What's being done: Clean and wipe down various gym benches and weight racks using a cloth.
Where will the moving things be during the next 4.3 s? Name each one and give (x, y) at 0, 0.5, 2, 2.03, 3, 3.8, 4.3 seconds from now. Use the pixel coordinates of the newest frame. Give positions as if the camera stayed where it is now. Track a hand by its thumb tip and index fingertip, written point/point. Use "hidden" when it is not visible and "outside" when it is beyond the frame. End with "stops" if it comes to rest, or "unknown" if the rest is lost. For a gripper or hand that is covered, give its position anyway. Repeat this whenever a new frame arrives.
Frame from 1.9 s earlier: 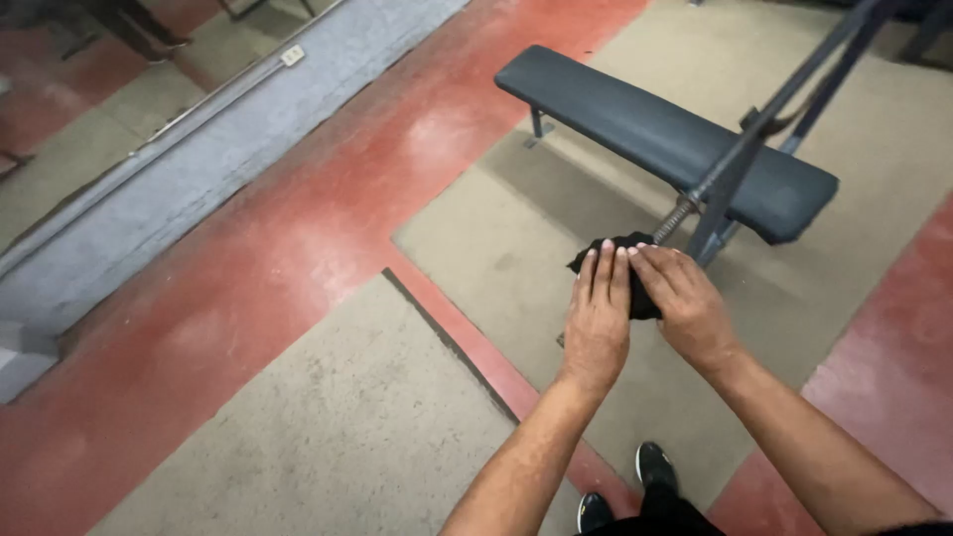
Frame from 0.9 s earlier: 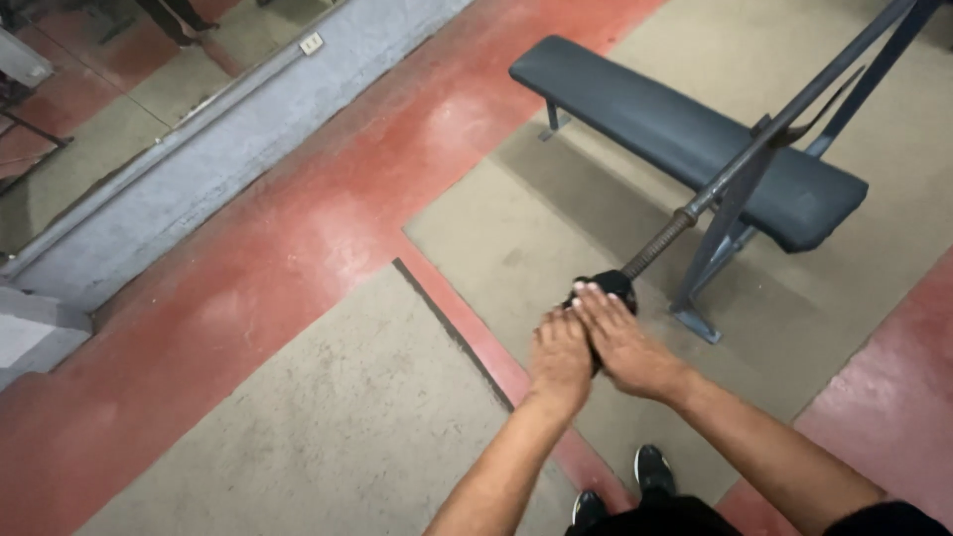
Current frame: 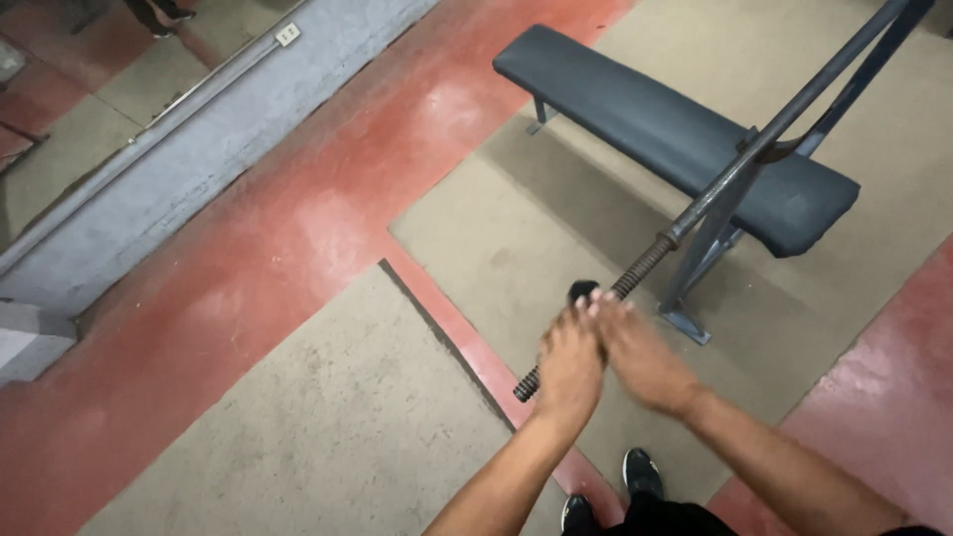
black cloth: (588, 302) (594, 276) (603, 322) (603, 326) (711, 219) (687, 182) (715, 164)
left hand: (592, 345)/(579, 301) (586, 326)/(581, 280) (596, 365)/(591, 318) (597, 366)/(591, 318) (693, 261)/(700, 213) (671, 211)/(667, 175) (699, 190)/(695, 152)
right hand: (608, 352)/(592, 311) (619, 332)/(600, 295) (593, 367)/(590, 324) (598, 362)/(594, 323) (711, 233)/(732, 228) (686, 190)/(711, 192) (715, 174)/(728, 182)

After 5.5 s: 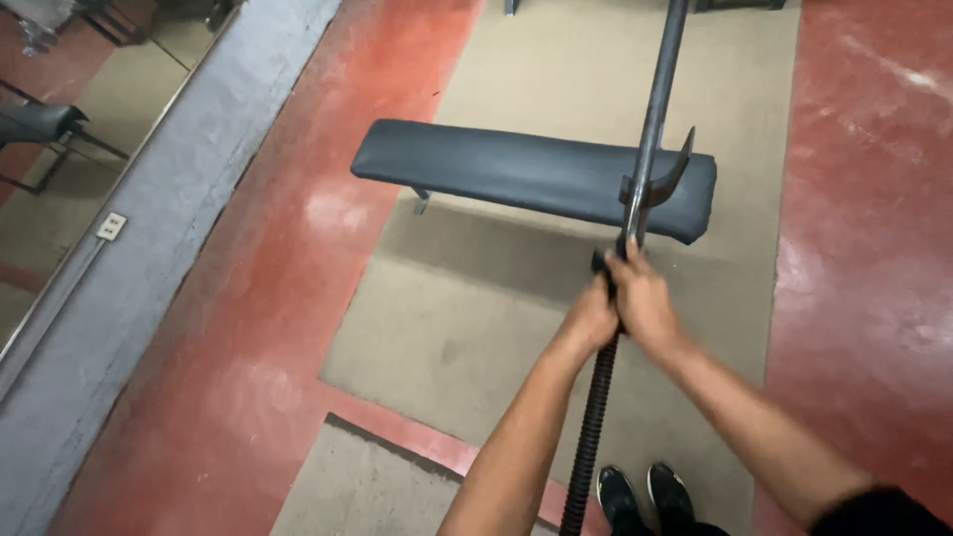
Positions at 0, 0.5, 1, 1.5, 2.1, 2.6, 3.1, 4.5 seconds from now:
black cloth: (606, 270) (599, 240) (609, 253) (635, 201) (642, 192) (665, 190) (649, 218) (625, 158)
left hand: (626, 291)/(618, 274) (619, 271)/(604, 240) (605, 238)/(606, 221) (644, 199)/(629, 195) (656, 244)/(614, 170) (644, 209)/(667, 160) (655, 259)/(670, 229) (604, 187)/(623, 151)
right hand: (619, 270)/(613, 256) (618, 255)/(611, 237) (598, 224)/(586, 216) (643, 172)/(624, 167) (670, 225)/(623, 177) (669, 201)/(683, 175) (657, 246)/(662, 225) (633, 172)/(620, 155)

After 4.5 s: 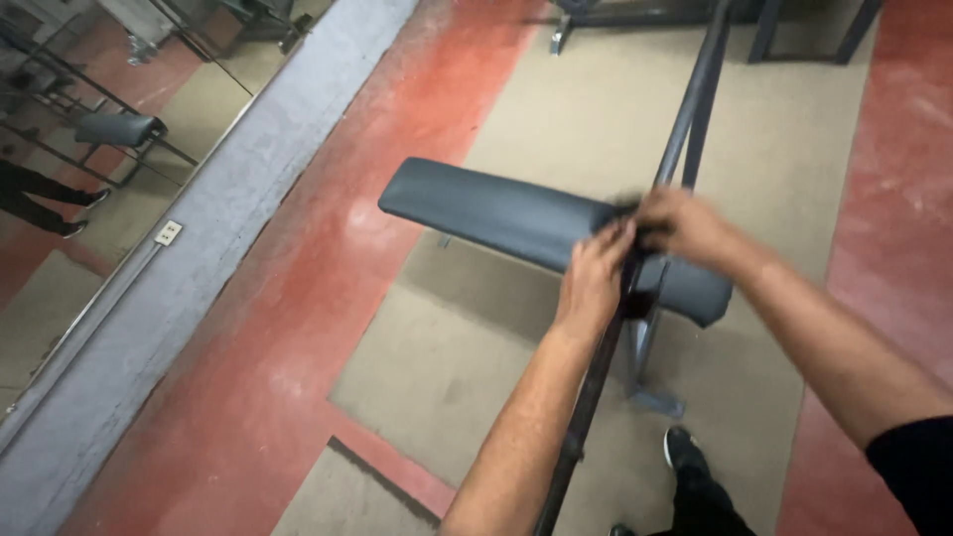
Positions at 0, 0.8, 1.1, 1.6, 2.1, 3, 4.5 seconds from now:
black cloth: (637, 228) (643, 206) (643, 237) (630, 248) (649, 233) (688, 132) (681, 168)
left hand: (612, 259)/(633, 224) (638, 253)/(649, 222) (631, 289)/(629, 252) (637, 294)/(637, 257) (654, 270)/(661, 242) (686, 159)/(685, 139) (684, 214)/(678, 174)
right hand: (647, 240)/(633, 222) (667, 230)/(646, 213) (652, 276)/(632, 239) (664, 277)/(632, 249) (685, 254)/(653, 227) (706, 148)/(685, 126) (699, 198)/(684, 172)

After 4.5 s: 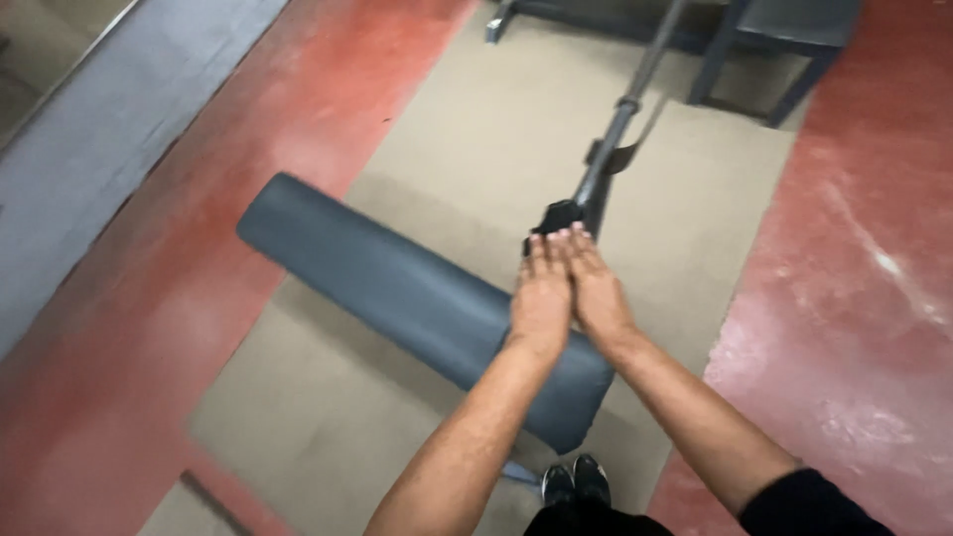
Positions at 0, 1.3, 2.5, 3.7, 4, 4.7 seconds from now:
black cloth: (557, 226) (548, 262) (525, 240) (602, 163) (550, 131) (613, 143)
left hand: (551, 278)/(552, 233) (553, 321)/(561, 276) (530, 293)/(538, 241) (605, 203)/(586, 155) (576, 201)/(552, 163) (601, 163)/(607, 135)
right hand: (569, 264)/(560, 230) (561, 312)/(561, 289) (555, 288)/(545, 250) (622, 192)/(613, 181) (573, 169)/(561, 152) (608, 136)/(599, 129)

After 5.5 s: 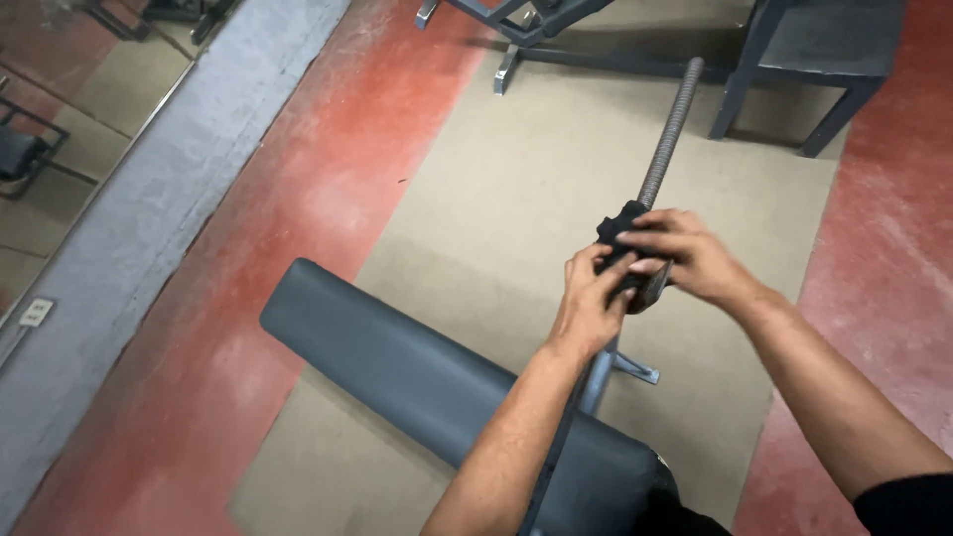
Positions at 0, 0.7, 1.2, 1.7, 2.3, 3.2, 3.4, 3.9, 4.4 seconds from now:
black cloth: (627, 241) (643, 196) (641, 207) (647, 199) (650, 191) (662, 156) (642, 208) (659, 118) (669, 110)
left hand: (628, 297)/(635, 257) (638, 235)/(636, 219) (652, 251)/(657, 227) (638, 239)/(636, 207) (642, 257)/(637, 190) (651, 198)/(648, 163) (630, 249)/(626, 219) (657, 163)/(650, 125) (663, 162)/(662, 124)
right hand: (641, 260)/(630, 234) (643, 218)/(639, 204) (656, 239)/(656, 222) (643, 228)/(649, 192) (655, 198)/(658, 183) (659, 162)/(670, 154) (642, 223)/(634, 198) (664, 124)/(665, 98) (674, 116)/(694, 83)

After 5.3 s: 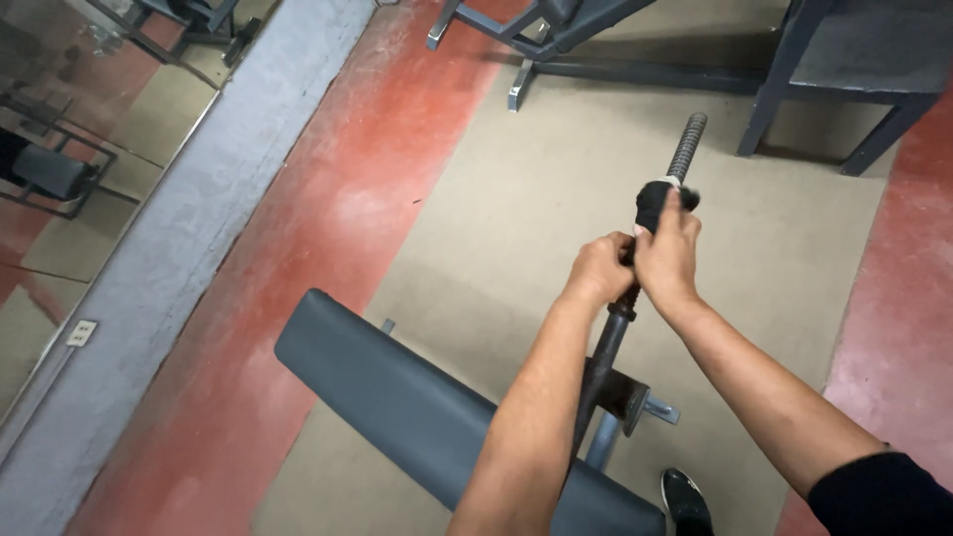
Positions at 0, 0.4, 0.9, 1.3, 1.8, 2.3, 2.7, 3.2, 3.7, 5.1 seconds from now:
black cloth: (663, 205) (664, 199) (664, 208) (657, 220) (661, 211) (653, 239) (634, 229) (628, 337) (617, 383) (602, 394)
left hand: (637, 263)/(631, 242) (654, 263)/(655, 240) (657, 269)/(641, 223) (645, 264)/(637, 248) (647, 272)/(639, 262) (653, 283)/(616, 229) (616, 255)/(619, 198) (595, 349)/(590, 297) (611, 441)/(610, 377) (581, 445)/(597, 398)
right hand: (642, 227)/(679, 188) (651, 217)/(667, 180) (660, 215)/(681, 181) (658, 229)/(687, 194) (665, 221)/(690, 186) (668, 235)/(668, 205) (636, 239)/(642, 210) (631, 387)/(611, 291) (636, 452)/(620, 375) (607, 456)/(604, 401)

